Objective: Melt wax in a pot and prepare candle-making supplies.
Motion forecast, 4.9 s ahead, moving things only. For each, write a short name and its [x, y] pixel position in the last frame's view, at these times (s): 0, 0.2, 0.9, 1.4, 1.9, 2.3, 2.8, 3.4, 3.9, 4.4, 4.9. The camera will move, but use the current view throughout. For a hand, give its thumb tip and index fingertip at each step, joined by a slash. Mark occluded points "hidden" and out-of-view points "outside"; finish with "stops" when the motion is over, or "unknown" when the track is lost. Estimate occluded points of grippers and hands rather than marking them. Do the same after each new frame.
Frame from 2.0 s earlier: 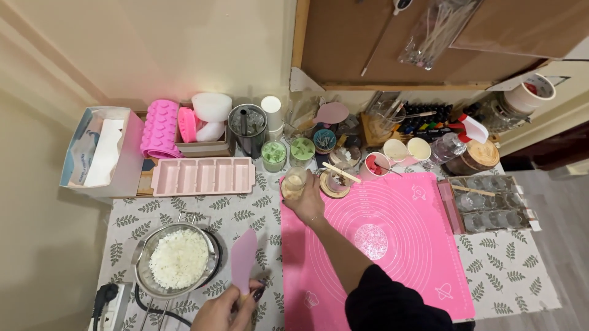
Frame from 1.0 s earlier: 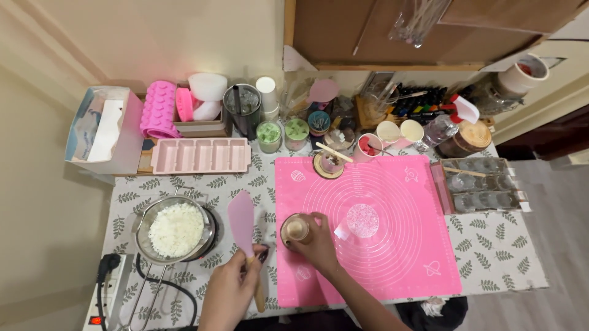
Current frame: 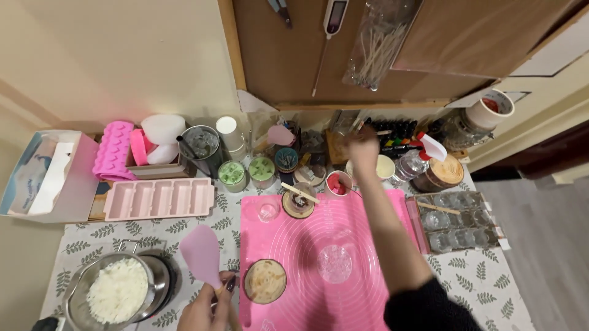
pink silicone spatula with wooden handle: [214, 283] [222, 275] [236, 277] [217, 304] [225, 292] [205, 307] [213, 297] [222, 287] [199, 306] [188, 308] [191, 306]
clear glass beaker: [347, 133] [347, 133] [347, 133] [347, 133] [347, 133] [347, 133] [353, 125] [345, 171] [251, 226] [237, 211] [230, 217]
glass stirring rod: [374, 127] [374, 127] [374, 127] [374, 127] [374, 127] [374, 127] [374, 127] [373, 156] [274, 197] [249, 193] [250, 197]
clear plastic pipette: hidden hidden hidden hidden [298, 180] [280, 198] [276, 190] stops
left hand: [227, 286]/[229, 271] [235, 278]/[236, 266] [246, 283]/[246, 268] [231, 310]/[229, 291] [239, 296]/[238, 278] [221, 315]/[222, 296] [225, 301]/[225, 283] [235, 296]/[236, 277] [213, 312]/[212, 291] [198, 318]/[201, 299] [201, 314]/[198, 310]
right hand: [346, 138]/[350, 131] [361, 109]/[370, 103] [362, 114]/[369, 109] [365, 108]/[368, 110] [309, 175]/[306, 170] [284, 184]/[299, 163] [345, 135]/[363, 110] [339, 187]/[363, 140] [248, 244]/[260, 189] [230, 230]/[240, 188] [253, 195]/[264, 171]

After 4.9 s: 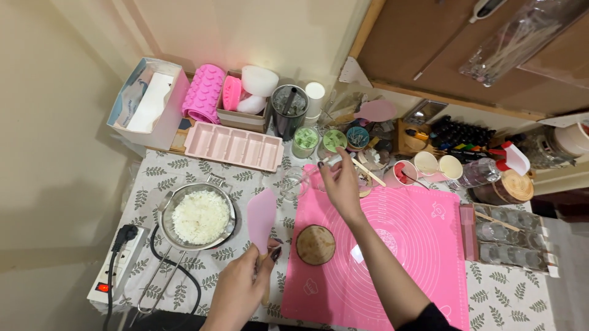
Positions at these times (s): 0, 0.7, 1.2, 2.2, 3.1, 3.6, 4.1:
pink silicone spatula with wooden handle: [261, 250] [266, 251] [268, 249] [291, 260] [299, 238] stops
glass stirring rod: [318, 169] [313, 185] [363, 190] [385, 196] [140, 186] [83, 166] [84, 153]
left hand: [271, 259]/[267, 256] [276, 261]/[275, 255] [283, 260]/[285, 243] [300, 259]/[299, 252] [188, 226]/[200, 213] [104, 197]/[123, 188] [104, 190]/[125, 185]
right hand: [324, 168]/[338, 148] [327, 184]/[325, 179] [419, 203]/[412, 201] [393, 242]/[387, 232] [205, 232]/[194, 235] [151, 117]/[153, 111] [171, 126]/[171, 110]

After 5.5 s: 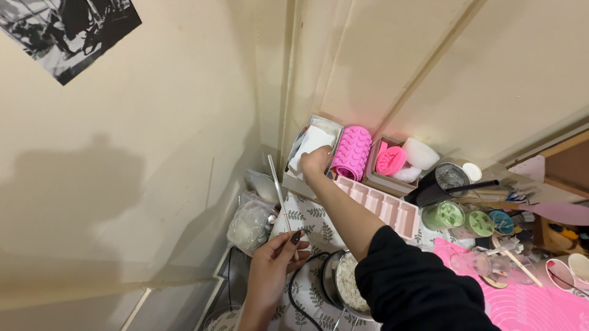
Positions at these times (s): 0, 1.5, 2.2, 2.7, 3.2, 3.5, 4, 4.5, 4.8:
glass stirring rod: [281, 202] outside outside outside outside outside outside outside outside
white paper tissue: [313, 145] outside outside outside outside outside outside outside outside
left hand: [291, 241]/[300, 235] outside outside outside outside outside outside outside outside
right hand: [306, 156]/[327, 149] outside outside outside outside outside/[573, 318] outside outside outside

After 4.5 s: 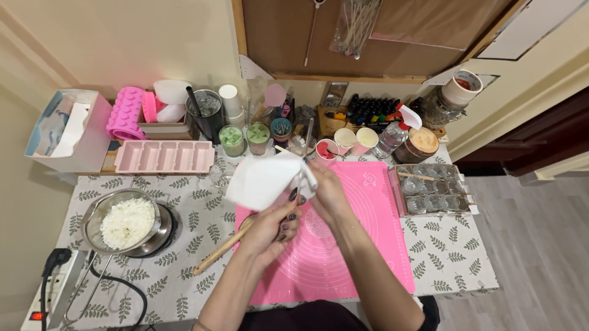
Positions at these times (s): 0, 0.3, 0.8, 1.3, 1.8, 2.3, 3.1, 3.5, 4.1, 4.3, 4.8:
glass stirring rod: [303, 165] [311, 161] [304, 180] [320, 187] [317, 173] [312, 171] [332, 157] stops
white paper tissue: [271, 180] [283, 159] [279, 153] [315, 169] [348, 228] [337, 247] [320, 188] [327, 205] [345, 239] [313, 224] [251, 231]
left hand: [291, 202]/[299, 205] [301, 202]/[308, 211] [296, 201]/[304, 203] [294, 209]/[291, 206] [320, 198]/[327, 191] [333, 204]/[337, 193] [268, 256]/[256, 238] [234, 255]/[227, 235] [241, 243]/[231, 224] [261, 230]/[247, 213] [243, 224]/[249, 224]
right hand: [307, 166]/[295, 162] [312, 158]/[301, 157] [316, 154]/[306, 155] [346, 164]/[337, 158] [356, 200]/[356, 194] [344, 208]/[336, 205] [336, 175]/[328, 171] [346, 182]/[333, 184] [366, 227]/[355, 222] [337, 218]/[330, 208] [254, 242]/[249, 223]

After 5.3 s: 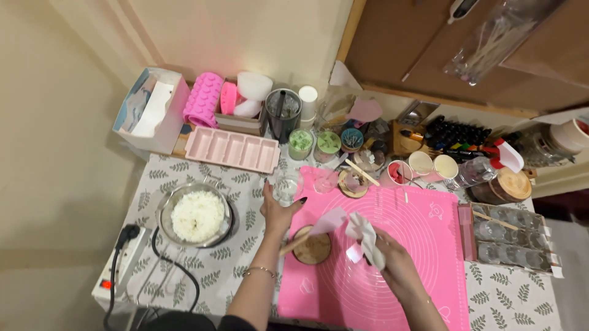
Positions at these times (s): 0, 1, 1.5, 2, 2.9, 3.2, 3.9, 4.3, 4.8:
clear glass beaker: [286, 188] [325, 233] [338, 233] [340, 224] [350, 243] [329, 228] [346, 236] [297, 209] [296, 175]
white paper tissue: [365, 239] [340, 221] [351, 223] [349, 214] [357, 233] [397, 257] [356, 263] [387, 249] [407, 249]
left hand: [303, 202]/[266, 182] [342, 249]/[327, 211] [348, 251]/[327, 187] [351, 255]/[320, 178] [355, 260]/[339, 192] [345, 251]/[315, 190] [341, 244]/[343, 208] [320, 216]/[290, 190] [310, 186]/[285, 164]
right hand: [377, 238]/[367, 226] [340, 220]/[340, 218] [350, 220]/[348, 219] [350, 214]/[349, 214] [358, 230]/[363, 235] [395, 253]/[388, 264] [347, 246]/[343, 260] [401, 243]/[376, 242] [421, 261]/[395, 241]

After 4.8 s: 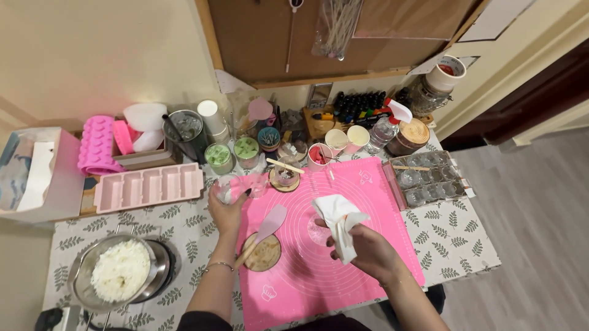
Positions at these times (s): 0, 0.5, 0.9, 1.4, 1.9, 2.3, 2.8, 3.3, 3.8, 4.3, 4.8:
white paper tissue: [340, 222] [328, 218] [298, 234] [296, 247] [283, 241] [297, 227] [299, 245] [297, 229] [306, 249] [305, 246] [325, 249]
left hand: [247, 195]/[215, 182] [272, 221]/[252, 208] [285, 234]/[286, 225] [282, 259]/[286, 254] [261, 244]/[258, 234] [264, 243]/[269, 231] [222, 252]/[250, 215] [291, 234]/[296, 228] [275, 251]/[285, 250] [290, 241]/[294, 236] [308, 252]/[309, 249]
right hand: [352, 228]/[328, 218] [364, 198]/[315, 207] [318, 230]/[304, 231] [319, 246]/[309, 241] [308, 229]/[298, 224] [322, 207]/[312, 206] [330, 206]/[328, 215] [337, 191]/[309, 200] [314, 229]/[306, 226] [321, 228]/[311, 231] [335, 243]/[328, 233]

